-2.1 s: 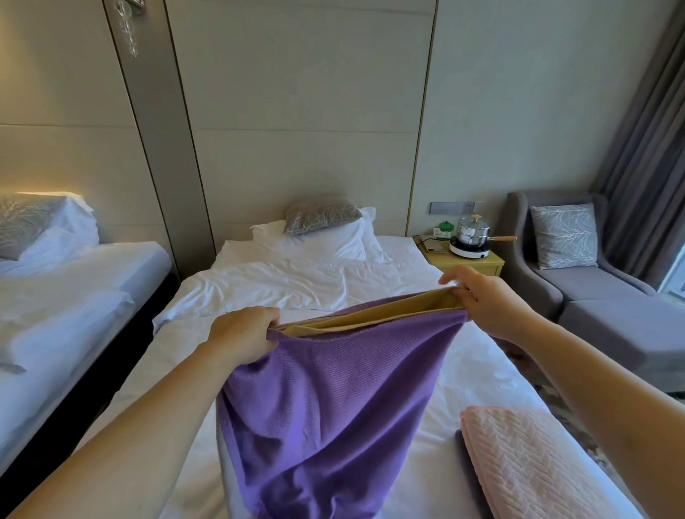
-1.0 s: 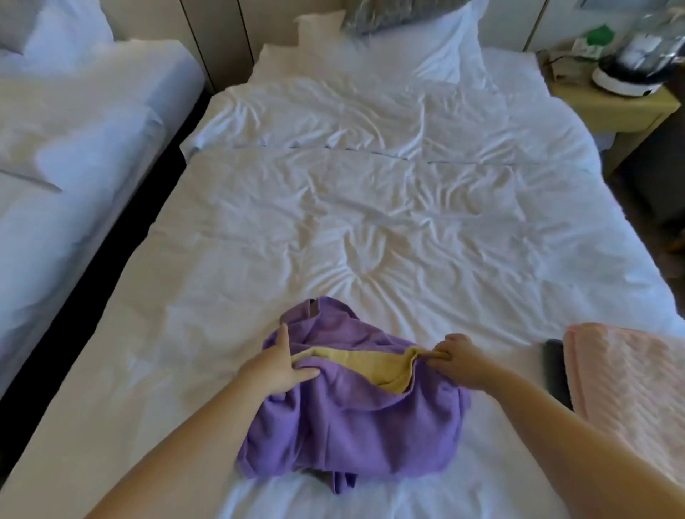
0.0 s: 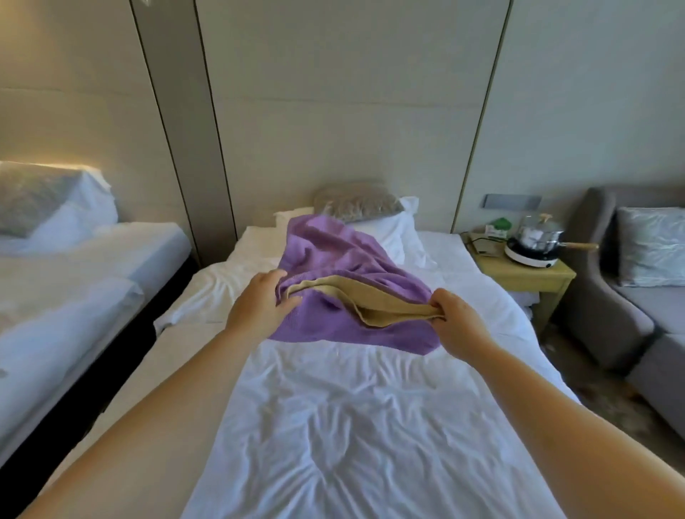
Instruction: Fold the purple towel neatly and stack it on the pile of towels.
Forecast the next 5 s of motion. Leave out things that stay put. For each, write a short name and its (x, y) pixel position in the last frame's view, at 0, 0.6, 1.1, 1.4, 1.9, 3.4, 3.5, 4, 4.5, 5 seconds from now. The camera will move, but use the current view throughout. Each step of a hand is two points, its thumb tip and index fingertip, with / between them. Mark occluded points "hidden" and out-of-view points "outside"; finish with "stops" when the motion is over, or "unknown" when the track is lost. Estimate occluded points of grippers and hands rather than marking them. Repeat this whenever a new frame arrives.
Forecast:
purple towel with yellow band: (351, 287) (340, 465) outside outside outside outside outside outside outside outside
left hand: (299, 298)/(285, 281) outside outside outside outside outside outside outside outside outside
right hand: (434, 314)/(432, 314) outside outside outside outside outside outside outside outside outside

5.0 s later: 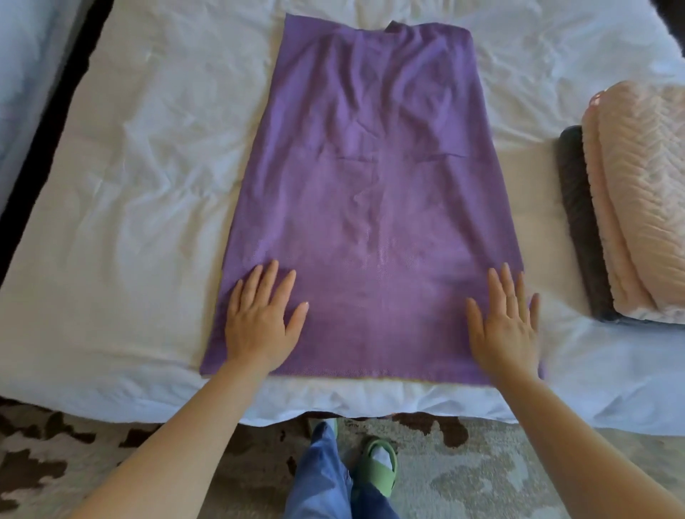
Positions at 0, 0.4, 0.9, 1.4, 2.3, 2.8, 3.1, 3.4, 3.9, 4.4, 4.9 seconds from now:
purple towel with yellow band: (375, 203) (375, 203) (375, 203) (374, 162) (372, 129) (381, 146) (379, 122) (381, 129) (382, 114) stops
left hand: (301, 303)/(289, 275) (295, 252)/(285, 224) (301, 179)/(295, 156) (333, 82)/(326, 77) (364, 60)/(352, 73) (376, 56)/(390, 44) outside (280, 18)/(277, 22) (305, 33)/(307, 40) (309, 55)/(315, 59) (306, 58)/(305, 66)
right hand: (470, 300)/(492, 271) (454, 247)/(479, 226) (445, 174)/(467, 161) (451, 94)/(460, 87) (435, 54)/(441, 70) (463, 57)/(452, 53) (498, 27)/(482, 24) (442, 20)/(436, 20) (316, 51)/(311, 58) (293, 23)/(306, 30) (295, 20)/(303, 25)

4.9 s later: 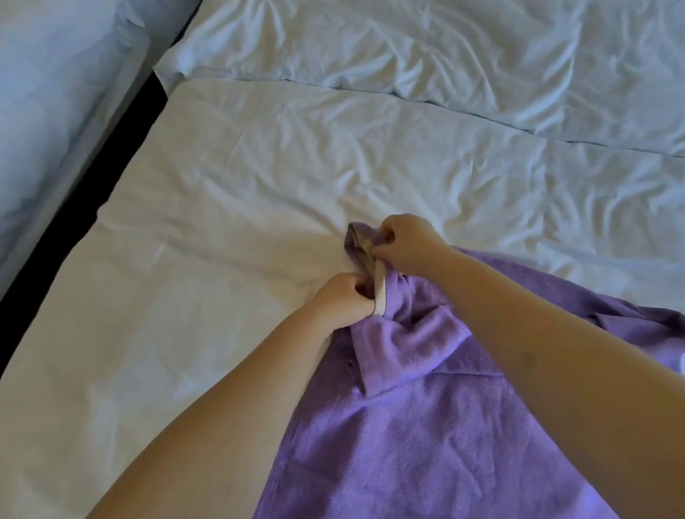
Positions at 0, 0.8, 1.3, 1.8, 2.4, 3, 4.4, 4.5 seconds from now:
purple towel with yellow band: (471, 396) (435, 391) (446, 416) (471, 437) (448, 398) (461, 397) (484, 350) (485, 349)
left hand: (377, 295)/(374, 303) (344, 317)/(322, 287) (309, 321)/(318, 340) (355, 390)/(318, 334) (303, 288)/(288, 278) (332, 191)/(330, 194) (376, 182)/(363, 186) (372, 224)/(353, 218)
right hand: (373, 245)/(382, 245) (334, 238)/(324, 210) (383, 310)/(368, 306) (500, 272)/(480, 253) (360, 225)/(352, 229) (504, 344)/(498, 283) (605, 255)/(609, 227) (550, 270)/(556, 246)

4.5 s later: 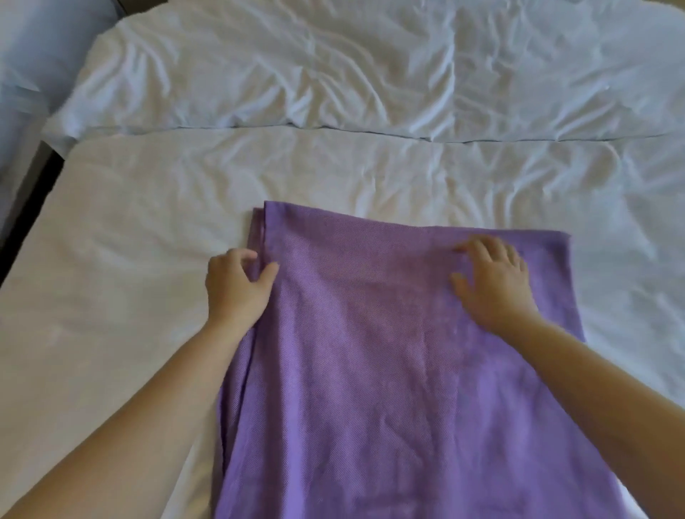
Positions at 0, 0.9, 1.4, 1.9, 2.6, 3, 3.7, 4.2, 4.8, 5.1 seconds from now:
purple towel with yellow band: (407, 369) outside outside outside outside outside outside outside outside outside
left hand: (275, 264)/(257, 260) outside outside outside outside outside outside outside outside outside
right hand: (455, 277)/(456, 253) outside outside outside outside outside outside outside outside outside

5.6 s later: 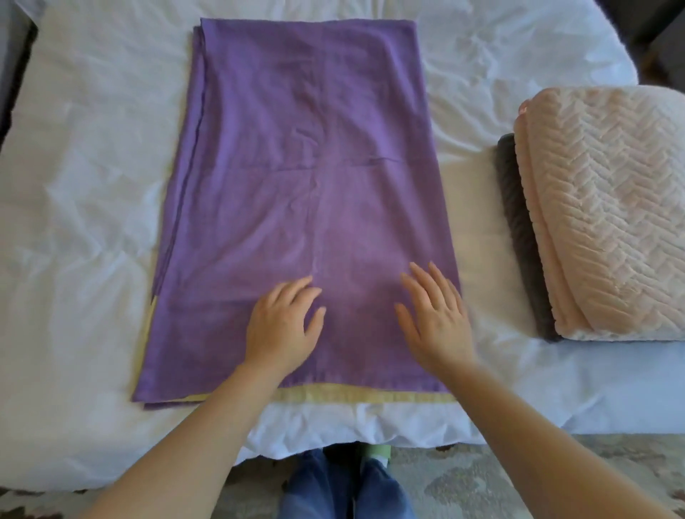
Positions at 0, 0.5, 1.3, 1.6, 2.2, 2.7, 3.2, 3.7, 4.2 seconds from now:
purple towel with yellow band: (304, 209) (304, 209) (304, 209) (306, 87) (308, 96) (297, 64) (270, 69) (273, 254) (302, 290)
left hand: (320, 307)/(315, 290) (302, 229)/(296, 204) (253, 98)/(240, 91) (228, 32)/(200, 16) (218, 44)/(214, 43) outside outside (80, 217)/(63, 202) (131, 400)/(128, 394)
right hand: (402, 302)/(408, 274) (347, 212)/(354, 183) (394, 96)/(407, 78) (388, 33)/(389, 13) (408, 29)/(415, 34) outside outside (516, 220)/(494, 204) (492, 375)/(491, 367)

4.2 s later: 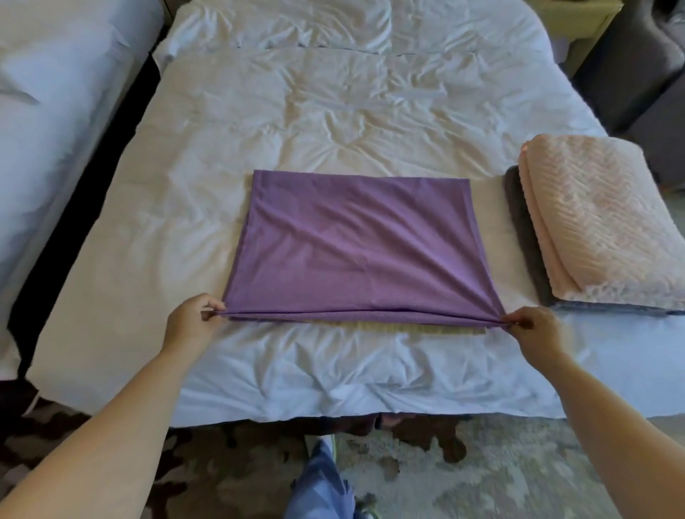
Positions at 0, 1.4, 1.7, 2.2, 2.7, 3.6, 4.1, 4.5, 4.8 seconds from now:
purple towel with yellow band: (362, 250) (358, 261) (358, 261) (358, 261) (369, 242) (366, 268) (369, 259) (406, 241) (435, 250)
left hand: (222, 321)/(224, 313) (351, 260)/(351, 242) (313, 265)/(306, 246) (319, 196)/(309, 180) (341, 178)/(331, 184) (272, 246)/(268, 247) (259, 282)/(248, 274) (369, 229)/(360, 215) (496, 320)/(496, 285)
right hand: (505, 328)/(505, 323) (396, 261)/(406, 236) (435, 258)/(457, 246) (437, 204)/(451, 190) (459, 173)/(458, 178) (353, 248)/(364, 230) (377, 297)/(382, 276) (437, 304)/(441, 288) (512, 296)/(491, 301)

